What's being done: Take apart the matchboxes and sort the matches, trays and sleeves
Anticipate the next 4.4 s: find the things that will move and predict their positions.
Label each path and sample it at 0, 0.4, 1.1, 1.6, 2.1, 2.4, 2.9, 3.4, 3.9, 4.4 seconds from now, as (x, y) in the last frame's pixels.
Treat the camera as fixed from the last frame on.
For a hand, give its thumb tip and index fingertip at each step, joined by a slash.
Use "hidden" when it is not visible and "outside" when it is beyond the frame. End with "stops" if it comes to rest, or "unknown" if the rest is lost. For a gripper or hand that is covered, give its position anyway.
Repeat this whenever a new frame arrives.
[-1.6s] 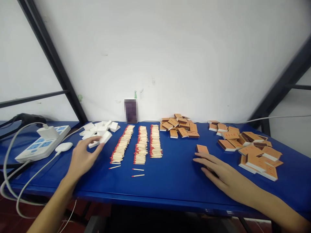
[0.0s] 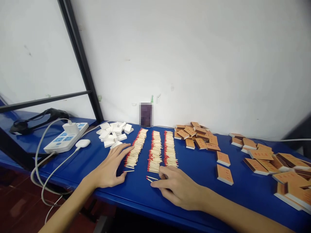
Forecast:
orange matchbox sleeve: (225, 174) (225, 174) (227, 174) (208, 170) (177, 161) (174, 163) (176, 169) (178, 170) (176, 168) (179, 167)
white matchbox tray: hidden hidden hidden hidden hidden hidden (175, 173) (187, 171) (178, 168) (171, 167)
red-tipped match: (151, 181) (152, 174) hidden hidden hidden hidden hidden hidden hidden hidden
left hand: (125, 171)/(134, 149) (127, 165)/(134, 147) (121, 155)/(124, 144) (143, 181)/(153, 176) (176, 171)/(175, 156) (171, 169)/(173, 157) (171, 172)/(178, 160) (174, 175)/(182, 163) (173, 172)/(180, 162) (167, 169)/(171, 160)
right hand: (161, 187)/(152, 189) (160, 182)/(151, 179) (231, 177)/(224, 166) (209, 182)/(209, 165) (178, 171)/(185, 162) (183, 165)/(184, 164) (179, 179)/(177, 163) (184, 172)/(176, 162) (183, 173)/(177, 161) (186, 174)/(177, 162)

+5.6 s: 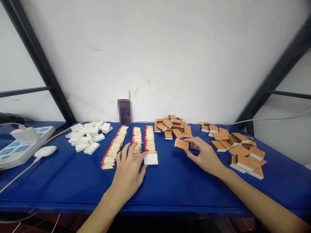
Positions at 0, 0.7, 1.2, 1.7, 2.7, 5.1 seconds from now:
orange matchbox sleeve: (182, 144) (187, 130) stops
white matchbox tray: (151, 159) (151, 158) (152, 151) (79, 142) (81, 152) (81, 152)
orange matchbox sleeve: (195, 144) (195, 144) (194, 144) (190, 142) (155, 153) (157, 156)
left hand: (142, 162)/(147, 153) (144, 161)/(147, 152) (143, 157)/(144, 147) (79, 145)/(71, 141) (156, 164)/(154, 148) (141, 225)/(157, 212)
right hand: (187, 149)/(183, 142) (193, 136)/(193, 137) (189, 142)/(193, 139) (189, 140)/(190, 139) (160, 150)/(165, 148) (161, 160)/(165, 157)

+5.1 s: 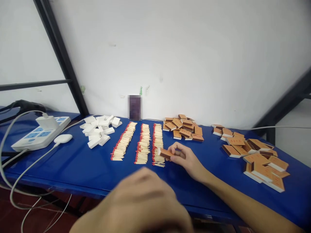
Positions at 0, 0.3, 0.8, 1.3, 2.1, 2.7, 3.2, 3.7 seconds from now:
orange matchbox sleeve: (166, 154) (161, 164) (161, 166) (163, 166) (193, 127) (197, 128) (198, 131) (198, 131)
white matchbox tray: (159, 151) (153, 163) (152, 165) (154, 164) (159, 163) (159, 163) (157, 157) (89, 140)
left hand: (153, 215)/(169, 206) (146, 165)/(152, 156) (152, 170)/(156, 160) (151, 168)/(155, 158) (151, 167)/(156, 157) (150, 167)/(156, 156) (147, 160)/(149, 150) (88, 148)/(83, 144)
right hand: (170, 158)/(174, 156) (168, 172)/(165, 170) (168, 172)/(160, 166) (170, 171)/(162, 165) (194, 129)/(196, 124) (195, 130)/(193, 128) (218, 146)/(213, 140) (209, 162)/(197, 155)

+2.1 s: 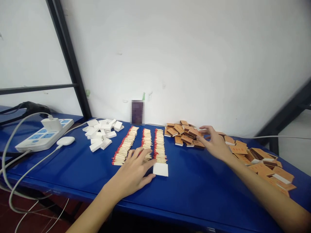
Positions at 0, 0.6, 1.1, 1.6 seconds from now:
orange matchbox sleeve: (195, 133) (199, 135) (200, 137) (200, 137)
white matchbox tray: (161, 169) (161, 169) (158, 162) (91, 142)
left hand: (152, 173)/(157, 162) (152, 173)/(158, 162) (148, 165)/(151, 155) (90, 150)/(85, 146)
right hand: (196, 135)/(198, 130) (198, 136)/(195, 134) (221, 154)/(215, 147) (211, 170)/(199, 162)

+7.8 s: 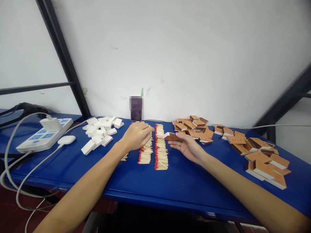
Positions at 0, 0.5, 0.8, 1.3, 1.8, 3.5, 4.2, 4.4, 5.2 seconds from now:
orange matchbox sleeve: (173, 137) (146, 152) (128, 155) (122, 160) (127, 160) hidden hidden hidden hidden
white matchbox tray: (167, 135) (137, 152) (118, 155) (112, 159) (114, 159) (118, 157) (102, 145) (100, 146) (100, 147)
orange matchbox sleeve: hidden hidden hidden hidden hidden hidden hidden (249, 170) (218, 155)
left hand: (150, 132)/(153, 132) (121, 152)/(127, 141) (110, 158)/(114, 148) (112, 164)/(115, 155) (110, 164)/(116, 153) (112, 161)/(115, 150) (98, 150)/(95, 143) (99, 151)/(96, 140) (117, 166)/(121, 147)
right hand: (174, 133)/(173, 136) (149, 158)/(151, 150) (131, 160)/(122, 151) (123, 165)/(118, 158) (129, 164)/(126, 158) (228, 138)/(233, 142) unknown

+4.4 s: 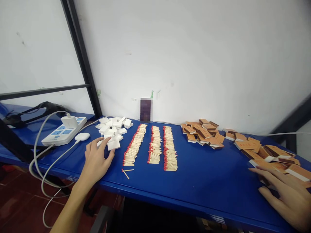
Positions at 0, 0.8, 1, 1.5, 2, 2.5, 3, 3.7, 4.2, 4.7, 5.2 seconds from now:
orange matchbox sleeve: (265, 177) (232, 159) (219, 156) (179, 174) (162, 177) (167, 159) (162, 161) (157, 162) (159, 164) (164, 163) (176, 157)
white matchbox tray: hidden hidden hidden (183, 181) (171, 177) (159, 161) (154, 162) (149, 163) (150, 163) (151, 161) (154, 162)
left hand: (112, 148)/(109, 138) (128, 164)/(132, 145) (129, 163)/(131, 146) (129, 163)/(132, 151) (157, 189)/(161, 167) (163, 167)/(168, 153) (156, 165)/(162, 154) (148, 166)/(153, 162) (146, 165)/(153, 161) stops
right hand: (255, 182)/(248, 171) (227, 166)/(224, 154) (215, 165)/(215, 160) (181, 182)/(175, 170) (169, 177)/(161, 165) (172, 160)/(165, 152) (166, 157)/(160, 157) (163, 167)/(157, 166) (166, 168)/(157, 164) (172, 169)/(161, 167) (184, 164)/(172, 158)

